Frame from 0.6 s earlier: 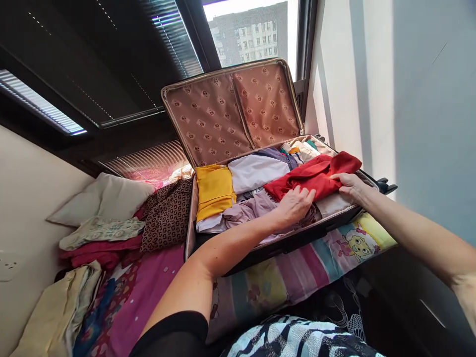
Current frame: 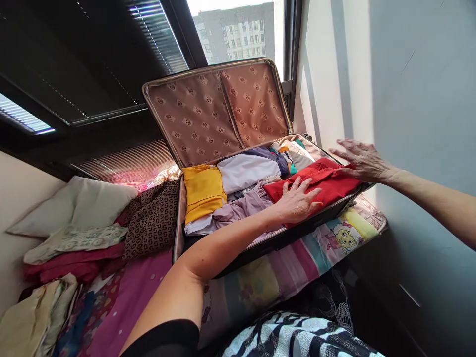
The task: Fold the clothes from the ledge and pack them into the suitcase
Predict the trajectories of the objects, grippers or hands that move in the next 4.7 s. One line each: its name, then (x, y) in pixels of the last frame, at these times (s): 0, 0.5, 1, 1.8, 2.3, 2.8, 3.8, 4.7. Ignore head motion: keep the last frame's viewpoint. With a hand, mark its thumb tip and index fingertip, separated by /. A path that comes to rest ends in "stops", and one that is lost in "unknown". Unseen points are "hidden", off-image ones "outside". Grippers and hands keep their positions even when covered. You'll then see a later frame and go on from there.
red garment: (316, 185) (301, 200) hidden hidden hidden hidden hidden (266, 230)
pale yellow folded garment: (33, 317) (33, 317) (33, 317) (33, 317) (23, 339) (18, 355) outside (98, 259)
left hand: (317, 205)/(318, 191) (314, 218)/(319, 203) (97, 305)/(87, 297) outside outside outside outside outside

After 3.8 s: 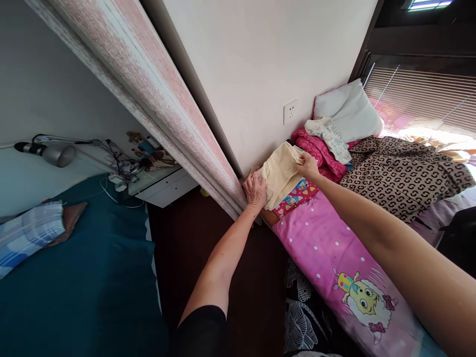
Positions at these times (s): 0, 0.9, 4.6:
pale yellow folded garment: (280, 173) outside hidden
white garment: hidden (308, 202) (297, 197)
left hand: (262, 185)/(266, 182) (425, 173)/(411, 154) (287, 198)/(286, 194)
right hand: (297, 165)/(298, 162) outside (300, 186)/(306, 175)

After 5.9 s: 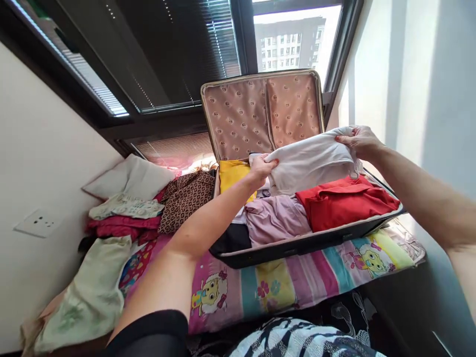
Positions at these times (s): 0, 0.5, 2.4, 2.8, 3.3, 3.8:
white garment: (311, 162) (315, 176) hidden (312, 165) stops
off-white knit garment: (91, 290) (91, 290) (127, 317) (196, 222) (284, 182) (292, 223)
left hand: (280, 162)/(278, 159) (308, 179)/(305, 168) outside/(24, 355) (115, 250)/(114, 240) (250, 176)/(249, 175) (266, 214)/(268, 199)
right hand: (333, 140)/(336, 137) (309, 170)/(310, 162) unknown

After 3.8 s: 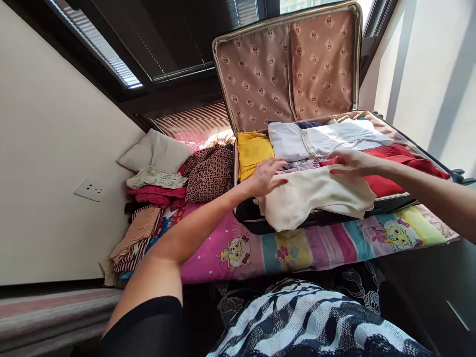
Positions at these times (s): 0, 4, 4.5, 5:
off-white knit garment: (312, 195) hidden hidden (293, 188)
peach garment with striped trim: (137, 237) (129, 244) (112, 246) (144, 214)
right hand: (326, 172)/(322, 163) (109, 257)/(124, 251) (95, 255)/(85, 223) (90, 206)/(104, 183)

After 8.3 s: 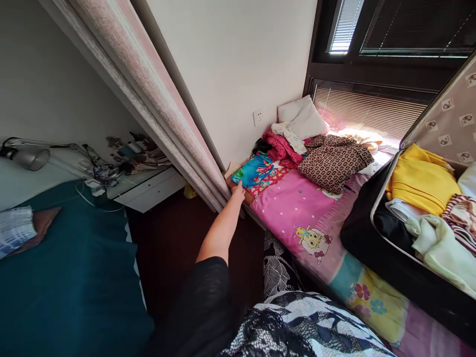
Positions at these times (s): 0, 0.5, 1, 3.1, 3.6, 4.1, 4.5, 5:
blue floral garment: (254, 171) (254, 168) (262, 147) outside outside stops
brown patterned shirt: (335, 162) (335, 162) (335, 162) (335, 162) (335, 162) (335, 162) (334, 163) (324, 186)
left hand: (241, 180)/(242, 183) (250, 166)/(246, 168) (263, 147)/(260, 142) outside (394, 183)/(395, 180) (353, 165)/(347, 145) (348, 169)/(344, 163) (303, 200)/(304, 203)

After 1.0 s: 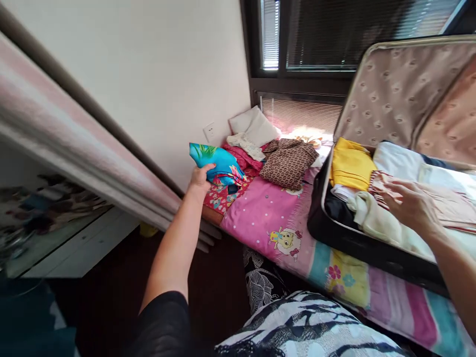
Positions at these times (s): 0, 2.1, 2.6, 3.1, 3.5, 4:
blue floral garment: (217, 164) outside outside stops
brown patterned shirt: (288, 163) (288, 163) (288, 163) (288, 163) (290, 164) (276, 192)
left hand: (217, 165)/(214, 160) outside (334, 173)/(334, 170) (306, 162)/(297, 146) (303, 167)/(299, 162) (260, 211)/(262, 213)
right hand: (383, 193)/(378, 187) outside (420, 213)/(414, 201) (409, 217)/(407, 195) (412, 216)/(408, 203) (407, 204)/(401, 190)

